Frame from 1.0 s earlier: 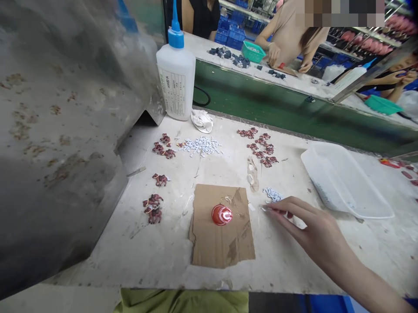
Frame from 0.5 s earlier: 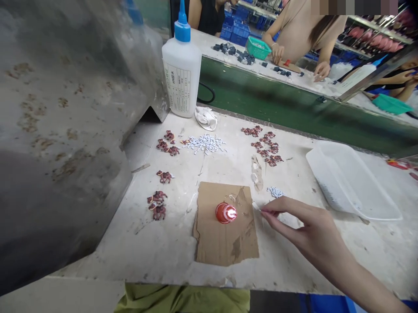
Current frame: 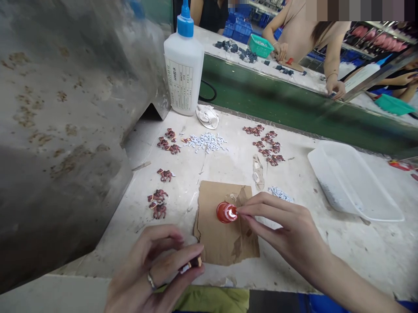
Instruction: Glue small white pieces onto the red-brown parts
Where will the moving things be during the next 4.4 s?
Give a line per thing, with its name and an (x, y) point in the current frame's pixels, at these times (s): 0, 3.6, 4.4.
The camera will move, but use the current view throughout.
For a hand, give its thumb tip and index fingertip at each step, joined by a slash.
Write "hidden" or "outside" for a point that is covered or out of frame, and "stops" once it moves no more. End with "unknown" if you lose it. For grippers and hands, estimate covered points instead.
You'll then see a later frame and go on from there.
small white piece: hidden (273, 218) (240, 212)
right hand: (248, 213)/(239, 217) (284, 224)/(278, 224) (250, 216)/(243, 220)

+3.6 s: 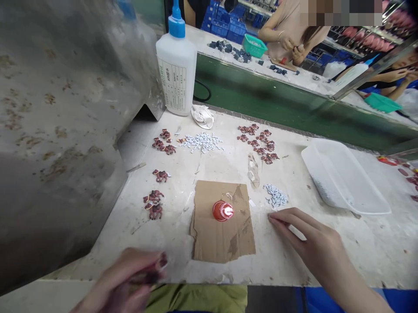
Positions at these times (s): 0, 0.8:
small white piece: (268, 215) (235, 210)
right hand: (279, 220)/(273, 220) (245, 214)/(238, 217)

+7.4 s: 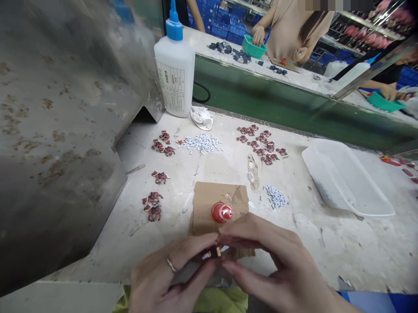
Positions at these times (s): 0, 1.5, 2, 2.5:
small white piece: hidden (261, 197) (252, 206) (253, 207)
right hand: (226, 260)/(217, 247) (265, 197)/(261, 200) (262, 208)/(256, 210) (259, 212)/(254, 212)

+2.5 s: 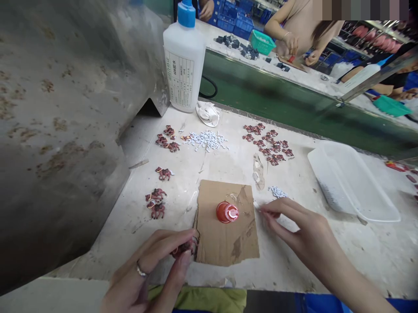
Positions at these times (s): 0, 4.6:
right hand: (265, 213)/(259, 213) (260, 226)/(259, 222)

